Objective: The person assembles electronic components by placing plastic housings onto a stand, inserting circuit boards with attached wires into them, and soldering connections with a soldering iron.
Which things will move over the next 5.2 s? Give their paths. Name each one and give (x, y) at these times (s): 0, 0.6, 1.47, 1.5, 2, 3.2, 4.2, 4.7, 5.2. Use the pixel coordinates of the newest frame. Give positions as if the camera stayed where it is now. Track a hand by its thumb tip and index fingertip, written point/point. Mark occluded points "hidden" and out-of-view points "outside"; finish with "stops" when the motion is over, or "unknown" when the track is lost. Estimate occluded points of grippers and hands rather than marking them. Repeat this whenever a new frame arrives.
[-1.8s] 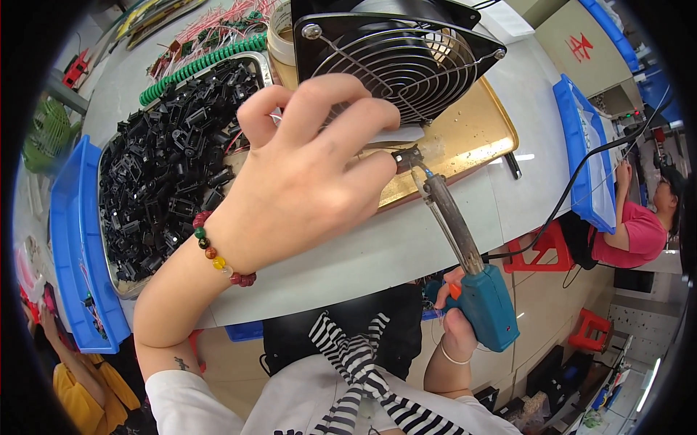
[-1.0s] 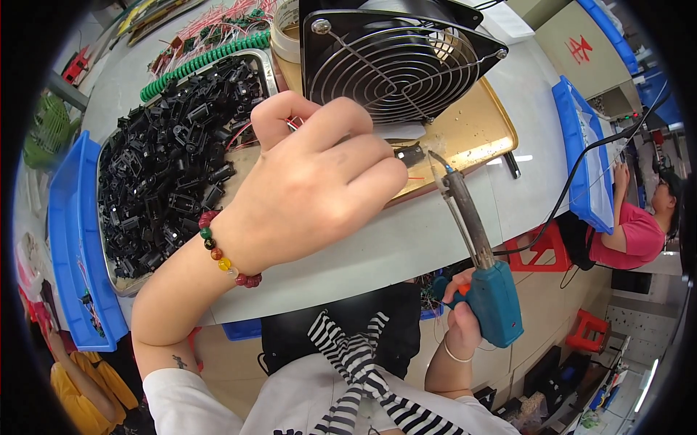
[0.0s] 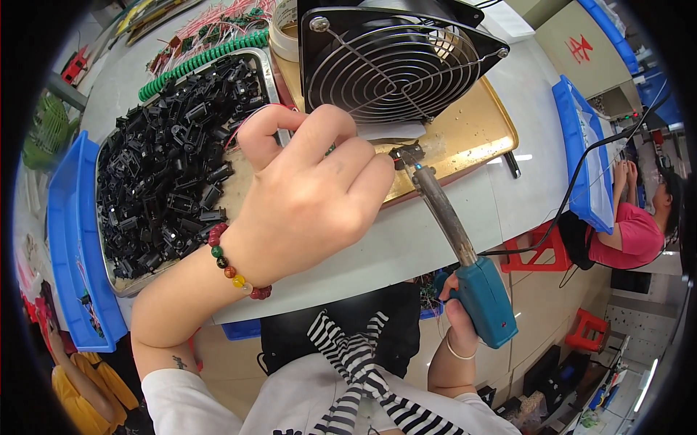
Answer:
teal soldering gun: (474, 277) (478, 273) (495, 274) (495, 274) (498, 275) (504, 279) (510, 261) (502, 285) (498, 281)
black plastic housing: (406, 156) (406, 156) (406, 156) (406, 156) (406, 156) (258, 283) hidden hidden hidden
green circuit board with wires: (330, 149) (332, 145) hidden hidden hidden (126, 269) (90, 298) hidden hidden
black plastic housing: hidden hidden hidden hidden hidden hidden hidden (218, 214) (292, 279)
left hand: (355, 176)/(368, 166) (354, 174)/(368, 162) (359, 178)/(367, 165) (359, 178)/(368, 165) (360, 178)/(368, 166) (128, 279)/(125, 246) (103, 314)/(99, 321) (212, 228)/(210, 217) (295, 288)/(295, 271)
right hand: (445, 297)/(454, 280) (445, 297)/(451, 286) (461, 314)/(468, 267) (462, 313)/(468, 266) (464, 307)/(474, 264) (470, 310)/(469, 269) (481, 294)/(486, 258) (470, 317)/(479, 277) (472, 313)/(475, 271)

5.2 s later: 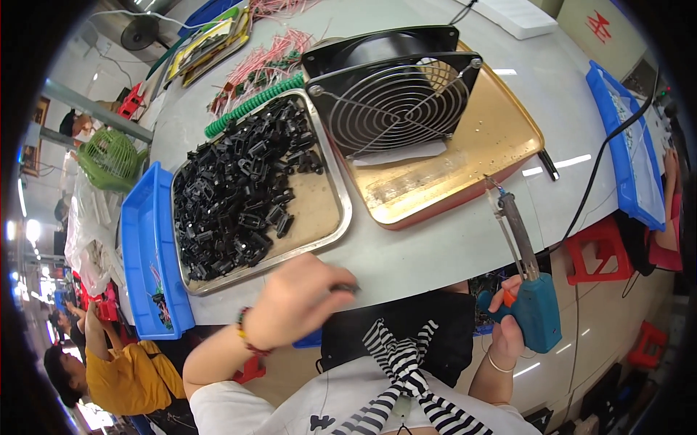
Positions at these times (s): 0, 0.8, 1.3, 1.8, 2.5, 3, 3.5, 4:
teal soldering gun: (535, 289) (502, 287) (531, 304) (538, 296) stops
black plastic housing: (344, 287) (350, 269) (392, 181) (389, 188) (382, 191) stops
black plastic housing: hidden hidden hidden hidden hidden (251, 171) (354, 254) (389, 230)
left hand: (343, 293)/(342, 278) (336, 276)/(337, 266) (375, 194)/(371, 179) (374, 197)/(369, 191) (256, 165)/(245, 164) (259, 169)/(251, 166) (360, 258)/(352, 243) (377, 238)/(380, 227)
right hand: (506, 321)/(514, 280) (487, 316)/(497, 286) (507, 327)/(511, 296) (508, 326)/(513, 289) stops

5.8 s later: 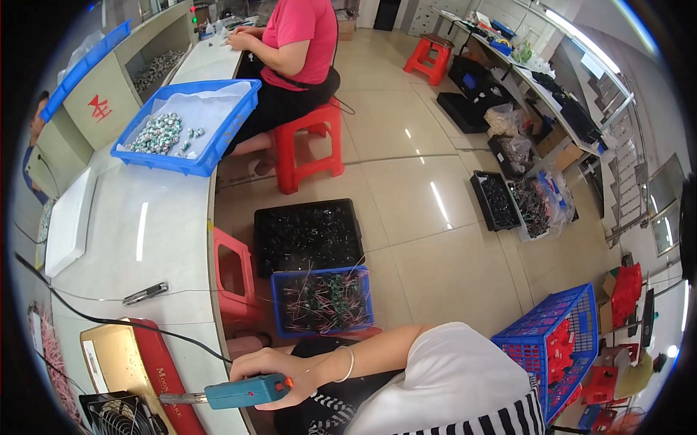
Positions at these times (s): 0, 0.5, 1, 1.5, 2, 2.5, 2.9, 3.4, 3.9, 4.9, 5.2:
teal soldering gun: (223, 396) (219, 387) (251, 365) (259, 340) (258, 333) (260, 333) (260, 332) (261, 329) (256, 325) (236, 345) (235, 352)
right hand: (261, 407)/(239, 390) (254, 402)/(236, 385) (276, 386)/(251, 368) (285, 374)/(260, 353) (283, 366)/(256, 345) (288, 364)/(260, 348) (287, 364)/(260, 346) (287, 362)/(262, 343) (282, 359)/(256, 340) (265, 379)/(238, 356) (265, 387)/(238, 361)

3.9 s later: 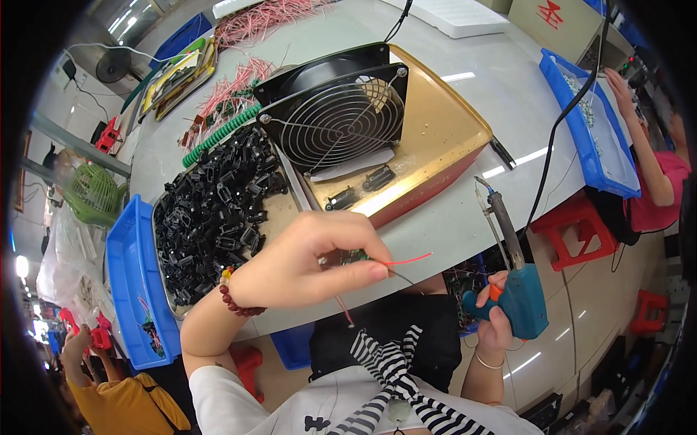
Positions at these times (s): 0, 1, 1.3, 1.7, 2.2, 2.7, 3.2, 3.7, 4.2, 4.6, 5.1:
teal soldering gun: (521, 279) (509, 269) (508, 272) (490, 284) (480, 285) (456, 291) (455, 288) (460, 286) (458, 285) (468, 282) (474, 281)
green circuit board with wires: (354, 258) (318, 240) (294, 227) (295, 215) (292, 208) (305, 216) hidden hidden hidden hidden hidden
left hand: (378, 274)/(375, 275) (344, 251)/(349, 245) (312, 232)/(325, 221) (325, 220)/(320, 215) (329, 216)/(333, 212) (314, 196)/(317, 190) (321, 200)/(318, 196) (320, 202)/(317, 196) (320, 202)/(325, 191) stops
right hand: (493, 311)/(498, 277) (478, 303)/(486, 266) (474, 306)/(484, 269) (456, 316)/(468, 275) (448, 318)/(455, 278) (429, 316)/(433, 292) (425, 316)/(428, 297) (432, 314)/(433, 298) (429, 314)/(435, 293) (438, 319)/(443, 282) (441, 319)/(451, 274)

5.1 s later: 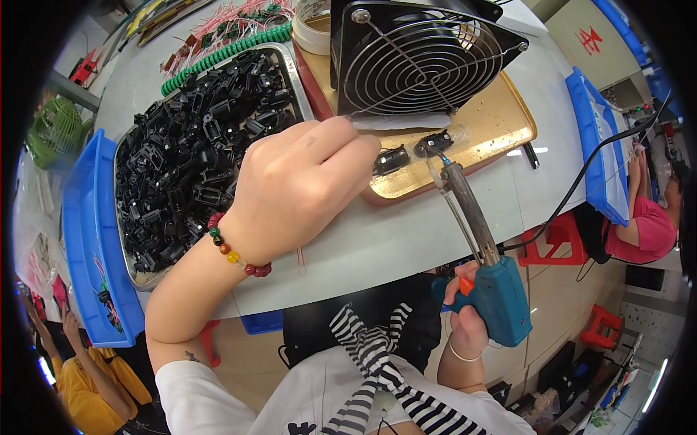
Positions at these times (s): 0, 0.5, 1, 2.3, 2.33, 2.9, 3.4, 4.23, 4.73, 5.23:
teal soldering gun: (495, 275) (498, 276) (500, 277) (495, 280) (493, 280) (480, 282) (474, 283) (483, 282) (495, 281) (503, 279)
left hand: (351, 159)/(367, 149) (334, 161)/(354, 149) (346, 174)/(352, 159) (337, 163)/(352, 152) (338, 161)/(352, 150) (329, 161)/(345, 152) (330, 161)/(345, 155) (332, 160)/(349, 154) (332, 161)/(349, 155) (348, 149)/(344, 127)
right hand: (459, 311)/(468, 262) (462, 316)/(473, 262) (464, 312)/(470, 265) (465, 316)/(464, 271) (464, 315)/(462, 272) (450, 302)/(453, 287) (445, 304)/(456, 279) (448, 307)/(459, 276) (460, 313)/(465, 270) (468, 312)/(478, 265)

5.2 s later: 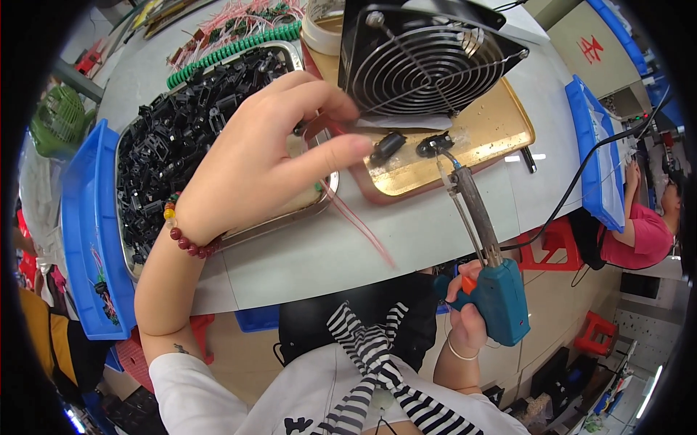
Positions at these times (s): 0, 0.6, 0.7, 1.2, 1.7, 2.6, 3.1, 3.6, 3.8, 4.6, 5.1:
teal soldering gun: (498, 276) (500, 265) (518, 264) (505, 243) (502, 249) (507, 266) (509, 260) (507, 263) (509, 271) stops
black plastic housing: (387, 148) (366, 157) (285, 162) (52, 227) hidden hidden hidden hidden hidden hidden hidden
green circuit board with wires: (310, 147) (323, 172) (348, 177) (51, 237) (108, 276) hidden hidden hidden hidden hidden hidden
green circuit board with wires: hidden hidden hidden hidden hidden hidden (173, 49) (200, 87) (218, 112) (303, 216) (320, 221)
left hand: (349, 143)/(346, 121) (355, 199)/(326, 190) (376, 229)/(333, 206) (40, 228)/(47, 230) (106, 302)/(103, 313) (167, 87)/(167, 83) (146, 52)/(138, 65) (94, 37)/(104, 41) (131, 23)/(127, 32) (284, 258)/(268, 262) (303, 221)/(318, 209)
right hand: (463, 309)/(472, 262) (472, 303)/(474, 261) (486, 301)/(489, 259) (478, 280)/(488, 238) (472, 285)/(479, 245) (480, 302)/(487, 261) (482, 291)/(490, 253) (481, 296)/(489, 258) (481, 304)/(489, 265) stops

